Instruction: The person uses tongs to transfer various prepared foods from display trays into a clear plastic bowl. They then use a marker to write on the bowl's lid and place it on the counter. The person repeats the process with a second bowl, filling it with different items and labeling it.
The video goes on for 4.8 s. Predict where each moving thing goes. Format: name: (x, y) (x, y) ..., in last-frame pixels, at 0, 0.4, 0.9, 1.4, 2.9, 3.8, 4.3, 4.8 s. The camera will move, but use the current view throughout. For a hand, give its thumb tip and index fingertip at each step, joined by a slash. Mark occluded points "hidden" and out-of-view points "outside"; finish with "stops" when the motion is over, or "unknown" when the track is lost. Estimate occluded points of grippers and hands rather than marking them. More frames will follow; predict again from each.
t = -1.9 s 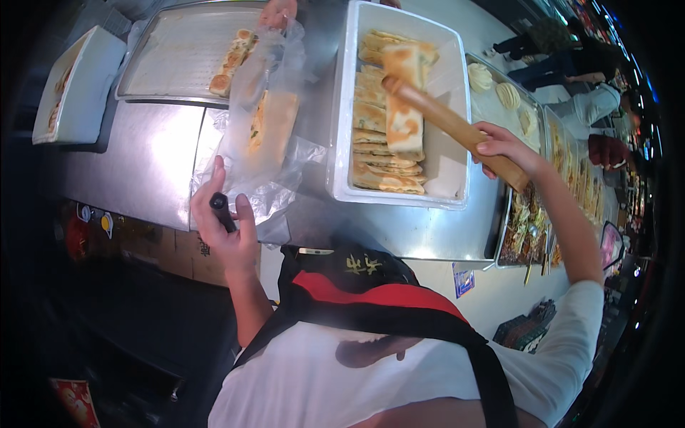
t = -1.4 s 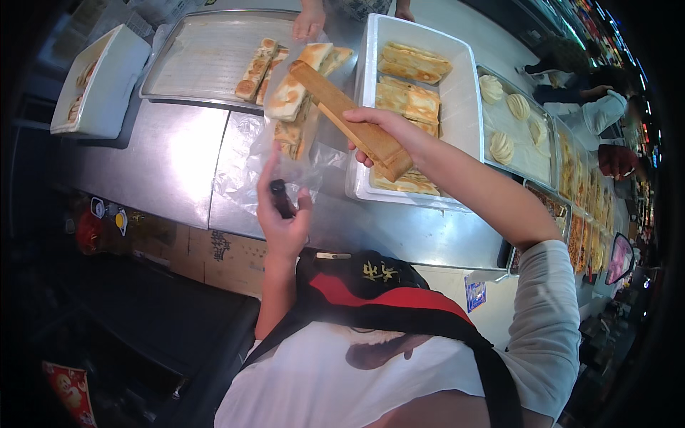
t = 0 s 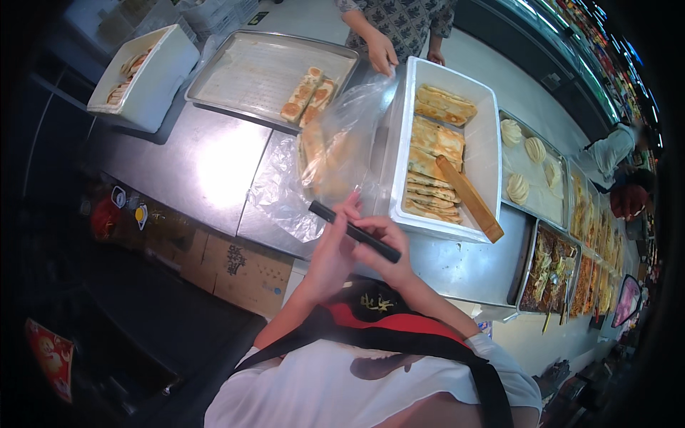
clear plastic bag of flatbread: (336, 148) (336, 148) (336, 148) (335, 148) (336, 152) (361, 168) stops
black marker: (355, 232) (351, 243) (470, 180) (334, 154) (346, 165) (462, 389) (508, 389) (520, 397)
left hand: (333, 210)/(354, 214) (320, 262)/(316, 251) (279, 263)/(283, 274) (346, 205)/(347, 179) (338, 205)/(339, 194) (443, 382)/(449, 372) (514, 373)/(510, 373) (524, 386)/(522, 387)
right hand: (355, 247)/(357, 224) (338, 237)/(350, 238) (465, 163)/(467, 167) (327, 154)/(329, 143) (337, 166)/(343, 159) (463, 394)/(469, 394) (504, 396)/(512, 387) (522, 399)/(527, 397)

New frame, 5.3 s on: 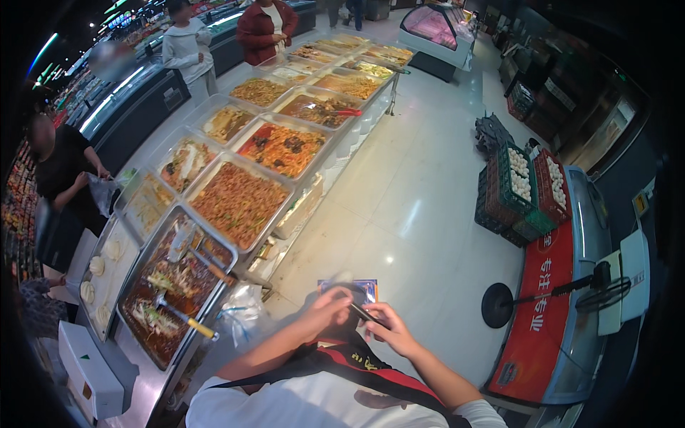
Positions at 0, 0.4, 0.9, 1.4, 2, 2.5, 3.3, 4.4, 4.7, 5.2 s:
black marker: (364, 314) (378, 161) (387, 127) (361, 118) (358, 112) (362, 115) (408, 74) (421, 147) (404, 149) (385, 115)
clear plastic bowl: hidden hidden hidden (367, 123) (367, 123) (365, 121) (408, 83) (401, 166) (382, 170) (360, 120)
red-handled metal tongs: (340, 111) (340, 111) (340, 111) (340, 111) (340, 111) (340, 111) (340, 111) (340, 126) (346, 115) (376, 81)
left hand: (346, 296)/(351, 300) (386, 154)/(388, 163) (396, 124)/(395, 127) (370, 119)/(359, 123) (369, 112)/(354, 114) (370, 118)/(357, 112) (407, 68)/(398, 76) (426, 154)/(398, 153) (402, 157)/(379, 153) (371, 110)/(363, 113)
right hand: (368, 324)/(363, 308) (405, 193)/(405, 194) (455, 224)/(454, 227) (464, 188)/(464, 189) (452, 175)/(453, 176) (455, 178)/(454, 179) (426, 83)/(426, 84) (340, 127)/(344, 138) (355, 121)/(351, 125) (394, 88)/(386, 88)

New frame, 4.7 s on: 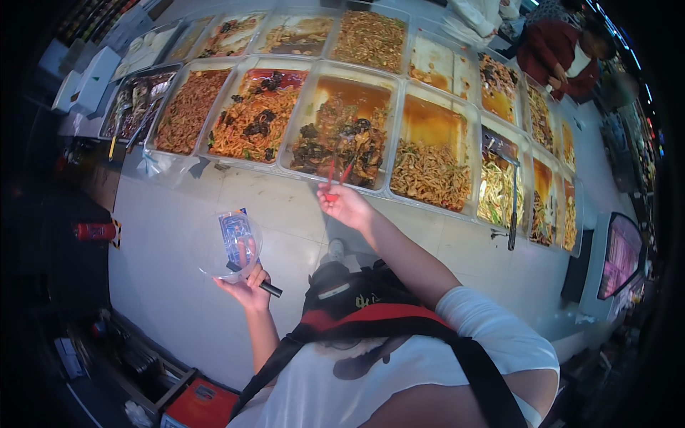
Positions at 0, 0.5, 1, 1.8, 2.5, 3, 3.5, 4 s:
black marker: (257, 280) (324, 241) (483, 245) (551, 202) (562, 247) (564, 257) (554, 254) (566, 235)
clear plastic bowl: (229, 249) (320, 198) (481, 195) (545, 174) (548, 226) (551, 229) (545, 223) (566, 212)
red-handled metal tongs: (339, 171) (467, 203) (546, 236) (576, 251) (569, 241) (568, 238) (575, 234) (606, 224)
left hand: (213, 275)/(242, 241) (291, 211)/(331, 199) (483, 208)/(494, 205) (556, 173)/(550, 181) (568, 233)/(555, 223) (568, 235)/(557, 229) (558, 225)/(550, 226) (572, 207)/(566, 212)
right hand: (328, 190)/(321, 186) (460, 243)/(458, 226) (545, 254)/(537, 252) (578, 266)/(581, 260) (573, 254)/(571, 241) (571, 247)/(568, 242) (579, 246)/(575, 245) (610, 237)/(608, 237)

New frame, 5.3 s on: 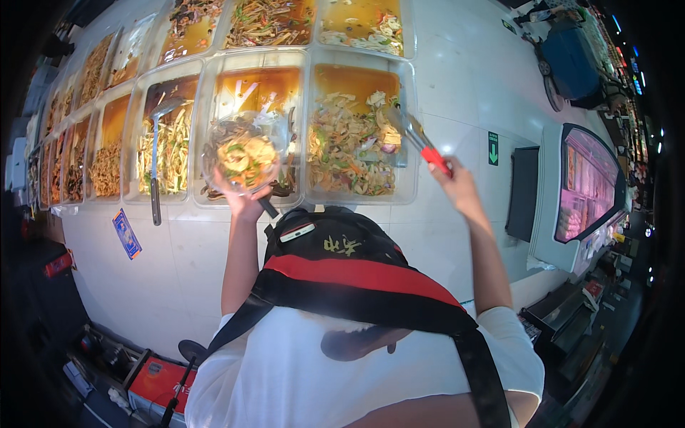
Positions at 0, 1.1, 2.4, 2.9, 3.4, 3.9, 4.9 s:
black marker: (265, 204) (252, 235) (267, 209) (275, 185) (311, 170) (318, 167) (310, 188)
clear plastic bowl: (244, 157) (219, 194) (250, 157) (267, 133) (314, 106) (310, 103) (279, 134)
red-handled metal tongs: (422, 142) (366, 170) (411, 150) (430, 133) (399, 104) (398, 77) (312, 124)
left hand: (214, 167)/(250, 147) (192, 212)/(230, 181) (219, 173)/(245, 155) (232, 147)/(261, 135) (270, 118)/(308, 117) (274, 119)/(316, 111) (261, 149)/(296, 128)
right hand: (430, 167)/(440, 163) (384, 178)/(365, 156) (425, 163)/(421, 142) (445, 150)/(443, 127) (428, 123)/(411, 89) (426, 98)/(407, 62) (371, 133)/(354, 99)

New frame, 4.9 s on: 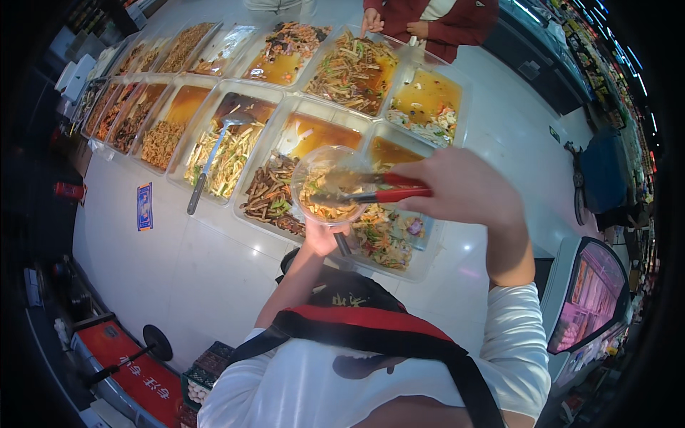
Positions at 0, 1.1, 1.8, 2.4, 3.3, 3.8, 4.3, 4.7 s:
black marker: (340, 241) (228, 204) (238, 204) (242, 184) (320, 129) (309, 144) (266, 169) (245, 179)
clear plastic bowl: (332, 186) (230, 163) (238, 163) (245, 142) (331, 87) (320, 104) (265, 127) (238, 140)
red-handled metal tongs: (369, 188) (336, 99) (342, 101) (354, 89) (339, 89) (322, 66) (370, 97) (348, 96)
left hand: (313, 192)/(347, 186) (208, 165)/(238, 158) (217, 166)/(246, 161) (224, 144)/(252, 142) (301, 90)/(332, 94) (287, 103)/(316, 102) (241, 133)/(267, 126) (216, 144)/(242, 137)
right hand: (410, 210)/(406, 180) (338, 106)/(346, 106) (336, 101)/(338, 105) (357, 92)/(354, 97) (343, 92)/(349, 97) (330, 77)/(345, 71) (372, 100)/(378, 114) (345, 97)/(350, 104)

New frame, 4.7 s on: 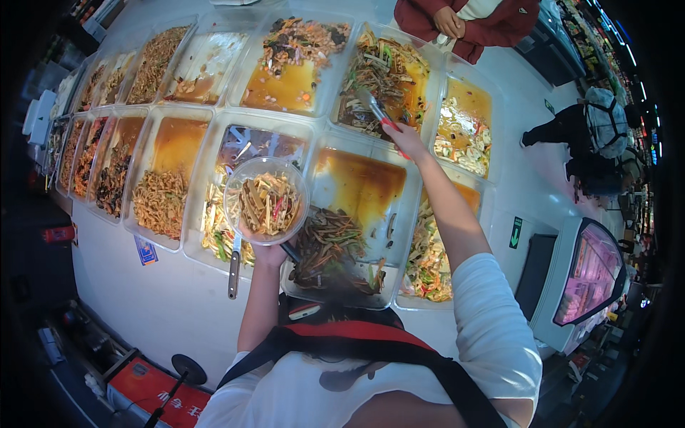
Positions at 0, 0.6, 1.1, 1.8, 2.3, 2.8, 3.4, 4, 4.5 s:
black marker: (289, 250) (288, 251) (296, 249) (311, 216) (352, 213) (358, 224) (312, 241) (232, 308) (256, 311)
clear plastic bowl: (267, 200) (267, 200) (280, 198) (308, 163) (357, 153) (362, 166) (302, 185) (192, 284) (211, 283)
red-handled metal tongs: (385, 122) (377, 127) (374, 119) (410, 114) (398, 179) (404, 191) (412, 189) (421, 198) (493, 214)
left hand: (240, 212)/(269, 194) (244, 212)/(270, 195) (251, 206)/(281, 190) (276, 171)/(307, 163) (321, 157)/(353, 159) (323, 169)/(364, 166) (271, 197)/(306, 185) (193, 290)/(207, 259) (212, 298)/(224, 261)
right hand: (384, 126)/(386, 130) (373, 131)/(375, 132) (372, 116)/(370, 123) (420, 120)/(410, 126) (424, 200)/(419, 182) (424, 221)/(429, 189) (429, 221)/(427, 203) (433, 213)/(426, 208) (493, 215)/(484, 217)

